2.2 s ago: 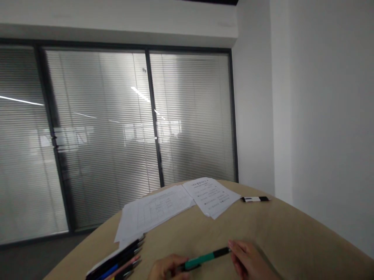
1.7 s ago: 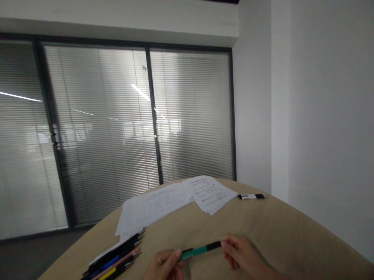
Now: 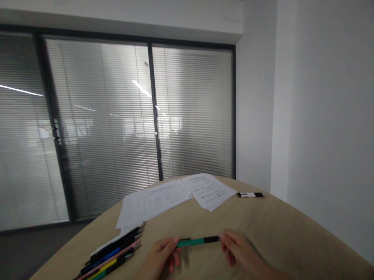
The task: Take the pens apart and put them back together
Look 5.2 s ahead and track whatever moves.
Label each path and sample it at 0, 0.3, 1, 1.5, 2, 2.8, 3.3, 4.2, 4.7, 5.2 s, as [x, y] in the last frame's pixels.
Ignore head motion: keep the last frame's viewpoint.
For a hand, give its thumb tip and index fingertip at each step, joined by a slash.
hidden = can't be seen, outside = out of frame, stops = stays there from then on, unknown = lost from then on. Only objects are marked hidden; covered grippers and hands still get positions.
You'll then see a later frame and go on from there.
green pen barrel: [197, 242] [196, 241] [197, 242] [196, 240] [196, 241] [185, 231] [176, 225] [198, 247] [203, 257] [202, 257]
thin ink refill: hidden hidden hidden hidden hidden [214, 228] [215, 219] [217, 216] [216, 217] [209, 235]
black pen grip sleeve: [211, 240] [210, 238] [211, 239] [210, 237] [209, 238] [199, 229] [191, 219] [212, 246] [218, 255] [217, 252]
small metal pen tip: hidden [219, 237] [219, 237] [219, 236] [218, 237] [225, 228] hidden hidden hidden [225, 229]
left hand: [181, 236]/[179, 254] [180, 236]/[179, 253] [182, 236]/[179, 254] [180, 235]/[178, 254] [180, 234]/[179, 253] [169, 226]/[170, 245] [160, 224]/[163, 241] [184, 243]/[182, 255] [181, 268]/[191, 260] [183, 251]/[185, 248]
right hand: [219, 233]/[222, 251] [220, 233]/[221, 248] [219, 235]/[219, 244] [217, 237]/[218, 243] [218, 234]/[221, 246] [224, 227]/[223, 232] [229, 223]/[228, 227] [231, 220]/[231, 229] [230, 221]/[230, 230] [224, 229]/[225, 235]

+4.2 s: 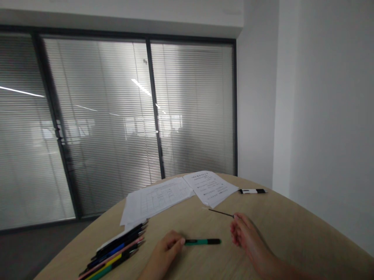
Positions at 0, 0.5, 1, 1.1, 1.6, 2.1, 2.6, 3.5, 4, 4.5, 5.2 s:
green pen barrel: [200, 242] [205, 252] stops
thin ink refill: [219, 212] [218, 213] [211, 231] [209, 234] [208, 238] [207, 239] [207, 239] [199, 234] [197, 238] stops
black pen grip sleeve: [214, 241] [221, 250] stops
small metal pen tip: hidden hidden [227, 225] [225, 228] [224, 230] [224, 230] [223, 232] [225, 226] [225, 225] [216, 252] [213, 265]
left hand: [186, 239]/[185, 250] [184, 262]/[194, 255] [185, 246]/[188, 243] [187, 249]/[189, 245] [189, 252]/[190, 249] [188, 249]/[189, 251] [184, 249]/[186, 251] [174, 239]/[177, 241] [171, 243]/[175, 241] [199, 273]/[201, 249] [195, 268]/[202, 270]
right hand: [233, 216]/[233, 225] [232, 217]/[232, 226] [226, 224]/[227, 231] [225, 227]/[225, 232] [223, 229]/[223, 234] [223, 230]/[223, 236] [224, 233]/[222, 234] [227, 227]/[224, 228] [228, 226]/[224, 226] [220, 252]/[215, 252] [220, 266]/[219, 262]

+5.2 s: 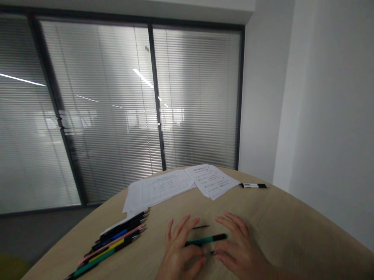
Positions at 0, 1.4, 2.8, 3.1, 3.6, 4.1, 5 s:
green pen barrel: [205, 240] [205, 240] [205, 240] [205, 240] [205, 240] [203, 237] [197, 227]
black pen grip sleeve: [220, 237] [220, 237] [220, 237] [220, 237] [220, 237] [217, 232] [230, 204]
left hand: [194, 255]/[202, 257] [195, 257]/[202, 262] [171, 225]/[175, 219] [176, 231]/[179, 224] [189, 251]/[192, 236] [185, 244]/[189, 239] [180, 238]/[183, 235]
right hand: [219, 254]/[218, 251] [219, 258]/[215, 254] [234, 212]/[231, 217] [234, 214]/[230, 221] [225, 240]/[221, 234] [224, 235]/[220, 231] [235, 203]/[231, 201]

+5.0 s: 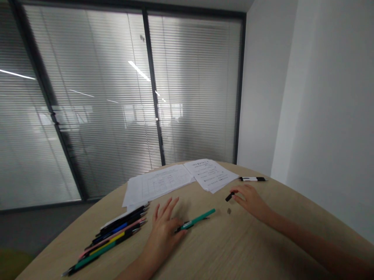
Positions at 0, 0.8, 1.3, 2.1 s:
green pen barrel: [197, 219] [201, 225] [201, 224] [203, 232]
left hand: [180, 230]/[182, 228] [182, 235]/[185, 231] [183, 233]/[186, 230] [193, 231]/[193, 231]
right hand: [235, 196]/[230, 194] [234, 200]/[229, 198] [224, 219]/[217, 210] [220, 237]/[214, 235]

